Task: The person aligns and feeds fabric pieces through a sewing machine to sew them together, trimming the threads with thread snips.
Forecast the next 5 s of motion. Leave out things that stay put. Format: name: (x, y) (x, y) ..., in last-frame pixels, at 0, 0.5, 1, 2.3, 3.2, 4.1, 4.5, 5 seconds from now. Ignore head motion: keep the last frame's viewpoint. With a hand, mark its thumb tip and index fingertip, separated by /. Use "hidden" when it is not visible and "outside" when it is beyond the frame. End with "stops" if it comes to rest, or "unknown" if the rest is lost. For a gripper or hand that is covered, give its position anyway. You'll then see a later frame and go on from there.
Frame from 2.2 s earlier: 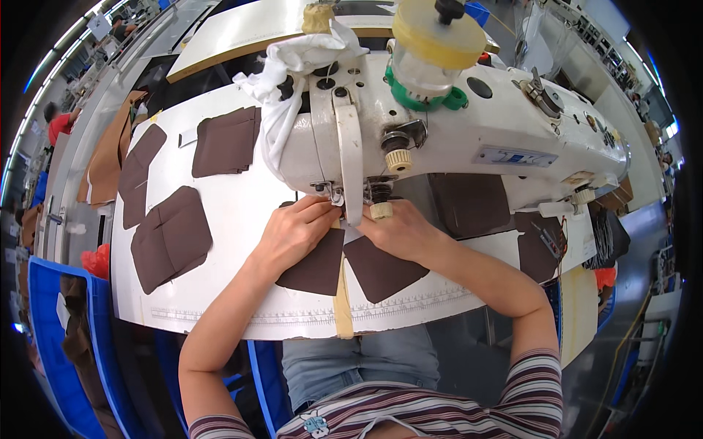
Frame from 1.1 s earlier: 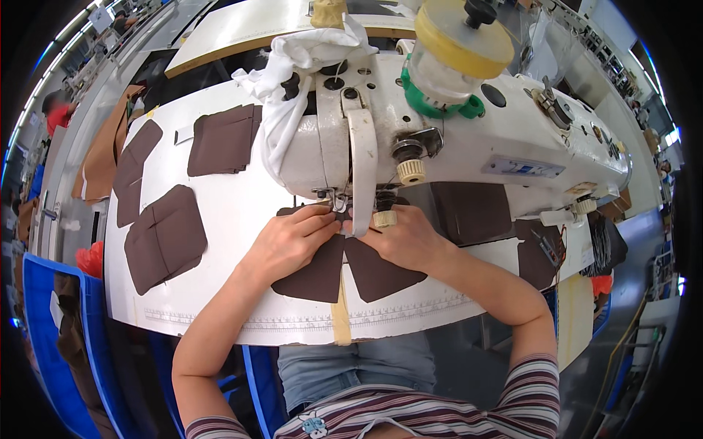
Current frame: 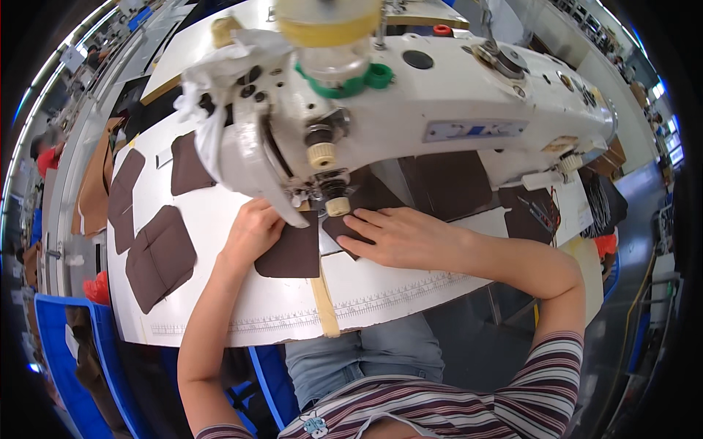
brown fabric piece: (291, 248) (285, 242) (287, 237) (293, 255) (294, 259) (299, 226) (284, 229) (280, 227)
brown fabric piece: (362, 214) (361, 216) (354, 220) (328, 226) (328, 226) (328, 226) (360, 208) (350, 214)
metal thread snips: (537, 212) (537, 212) (537, 212) (531, 206) (312, 208) (528, 218) stops
left hand: (279, 218)/(288, 207) (278, 198)/(277, 177) (288, 194)/(291, 175) (286, 210)/(284, 208) (290, 214)/(284, 220) (295, 174)/(299, 162) (295, 269)/(303, 233) (288, 270)/(305, 229)
right hand: (376, 247)/(349, 233) (353, 243)/(335, 227) (358, 247)/(340, 227) (540, 216)/(541, 202) (313, 222)/(327, 216) (527, 226)/(537, 223) (380, 225)/(349, 213) (360, 217)/(331, 207)

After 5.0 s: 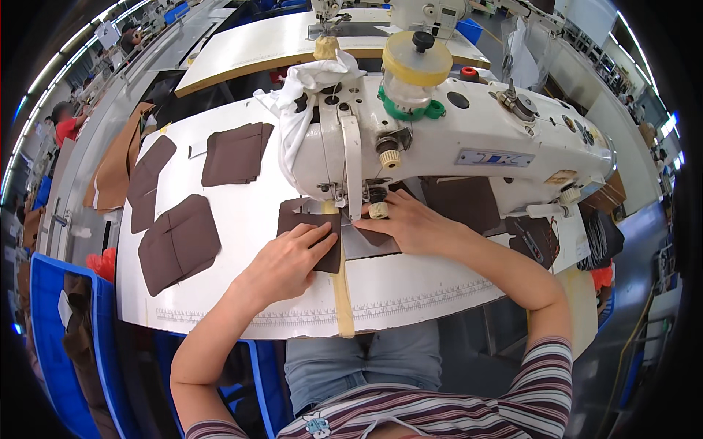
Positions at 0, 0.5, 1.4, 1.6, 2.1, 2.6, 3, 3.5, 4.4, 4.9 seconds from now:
brown fabric piece: (308, 228) (304, 224) (299, 216) (298, 216) (303, 218) (303, 218) (304, 216) (309, 214) (302, 217) (304, 217)
left hand: (309, 270)/(331, 233) (312, 263)/(333, 232) (313, 240)/(326, 218) (314, 239)/(328, 218) (326, 245)/(339, 220) (330, 237)/(340, 217) (331, 244)/(344, 216) (331, 248)/(350, 213) (321, 245)/(341, 214) (322, 241)/(342, 213)
right hand: (382, 228)/(358, 215) (375, 237)/(357, 223) (364, 234)/(352, 218) (364, 232)/(353, 216) (367, 241)/(365, 235) (368, 245)/(364, 233) (357, 272)/(360, 235) (605, 117)/(607, 123) (591, 152)/(592, 139) (381, 256)/(364, 242)

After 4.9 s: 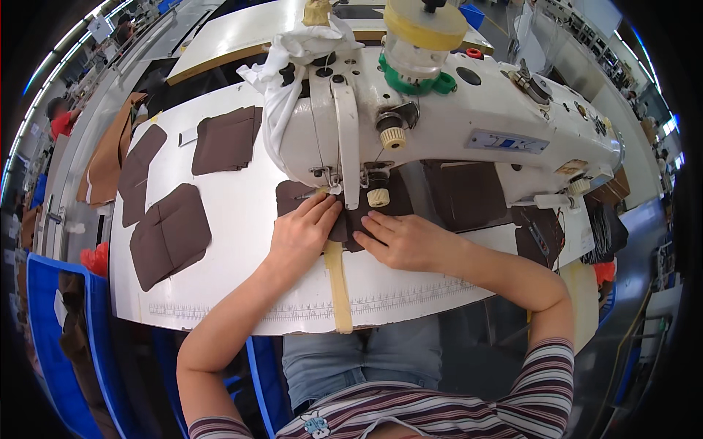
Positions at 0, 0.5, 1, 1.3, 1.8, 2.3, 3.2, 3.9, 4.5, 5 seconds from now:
left hand: (317, 229)/(339, 199) (319, 217)/(326, 195) (322, 229)/(336, 204) (322, 227)/(337, 205) (314, 231)/(334, 206) (318, 205)/(321, 190) (320, 231)/(336, 205) (320, 228)/(338, 203) (331, 252)/(339, 240) (330, 257)/(340, 244)
right hand: (380, 245)/(362, 230) (370, 242)/(358, 227) (371, 245)/(357, 230) (373, 235)/(351, 217) (363, 226)/(353, 212) (364, 221)/(355, 212) (365, 224)/(360, 216) (365, 223)/(361, 216) (364, 251)/(358, 243) (364, 253)/(362, 244)

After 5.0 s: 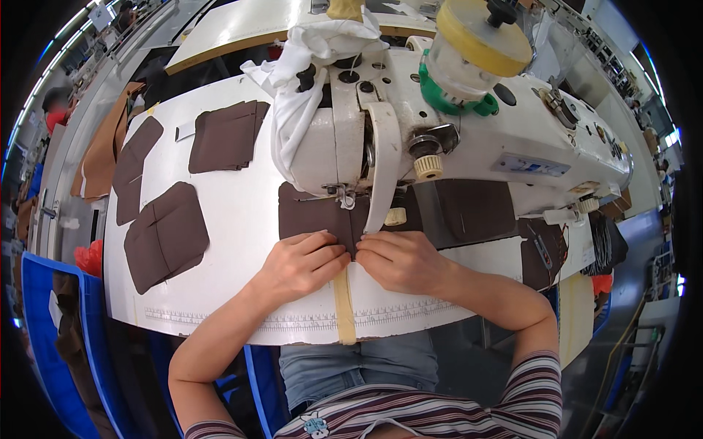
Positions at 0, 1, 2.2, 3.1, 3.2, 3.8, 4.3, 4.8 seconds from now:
brown fabric piece: (310, 217) (311, 202) hidden (171, 184) (147, 221) (146, 237) (148, 250) (148, 250)
brown fabric piece: (384, 223) (375, 209) (397, 185) (215, 162) (185, 197) (186, 220) (178, 226) (178, 226)
brown fabric piece: hidden hidden (482, 207) (483, 196) (483, 191) (392, 295) stops
tan paper sheet: hidden hidden hidden (479, 227) (479, 227) (487, 206) (451, 340) hidden
left hand: (333, 266)/(344, 254) (330, 250)/(340, 245) (311, 212)/(327, 204) (146, 161)/(144, 171) (120, 205)/(118, 212) (171, 232)/(164, 221) (280, 262)/(288, 255) (261, 254)/(266, 247)
right hand: (369, 263)/(367, 255) (362, 246)/(361, 246) (414, 263)/(395, 245) (497, 232)/(493, 217) (496, 225)/(494, 213) (490, 241)/(488, 213) (455, 330)/(453, 327) (447, 254)/(448, 253)

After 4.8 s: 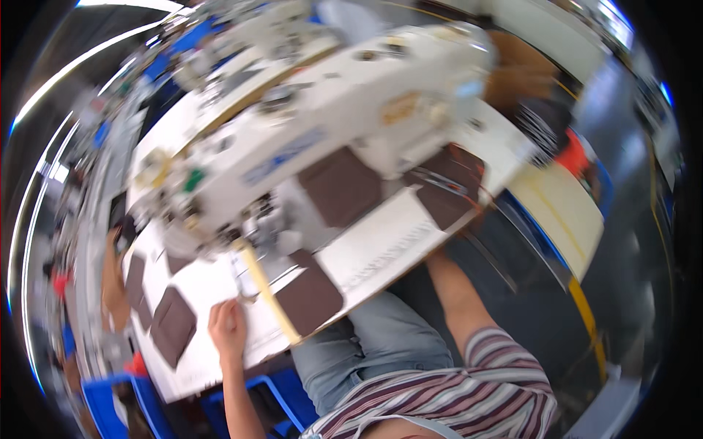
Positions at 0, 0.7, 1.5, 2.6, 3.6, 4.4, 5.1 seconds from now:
brown fabric piece: (309, 295) (309, 295) (313, 307) (303, 297) (306, 290) (296, 278) (296, 275)
brown fabric piece: hidden (184, 242) (184, 242) (184, 242) (183, 238) (259, 314) (260, 308)
left hand: (235, 306)/(234, 300) (255, 308)/(250, 300) (179, 325)/(169, 319) (177, 326)/(172, 319) (191, 244)/(192, 246) (255, 289)/(249, 275) (254, 285)/(252, 273)
right hand: (423, 234)/(425, 232) (475, 168)/(474, 160) (341, 265)/(328, 251) (321, 264)/(304, 256) (308, 267)/(289, 261) (295, 258)/(283, 251) (290, 254)/(282, 249)

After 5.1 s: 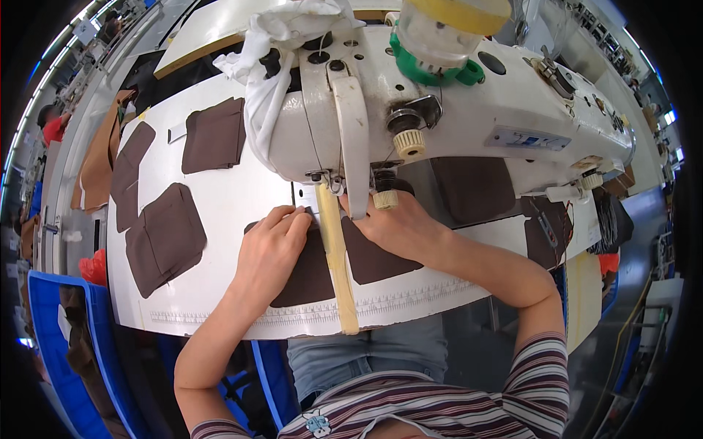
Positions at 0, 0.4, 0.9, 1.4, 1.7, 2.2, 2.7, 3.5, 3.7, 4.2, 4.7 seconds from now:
brown fabric piece: (379, 249) (376, 252) (377, 256) (377, 254) (376, 252) (379, 251) (380, 254) (379, 243) (387, 227) (387, 227) (381, 229)
brown fabric piece: (302, 269) (310, 265) (313, 265) (312, 262) (311, 258) (310, 259) (313, 264) (312, 246) (312, 242) (307, 243) (294, 232)
left hand: (299, 232)/(305, 217) (322, 223)/(331, 208) (320, 222)/(331, 203) (322, 219)/(332, 201) (324, 215)/(333, 199) (316, 210)/(321, 201) (320, 220)/(334, 206) (311, 214)/(326, 197) (309, 211)/(325, 195) (301, 208)/(312, 198) (290, 184)/(290, 172)
right hand: (364, 213)/(358, 204) (364, 220)/(367, 219) (364, 221)/(359, 213) (363, 217)/(357, 208) (364, 215)/(356, 205) (366, 219)/(364, 216) (364, 219)/(363, 216) (361, 214)/(351, 207) (382, 336)/(378, 332) (478, 426)/(487, 413) (388, 253)/(369, 227)

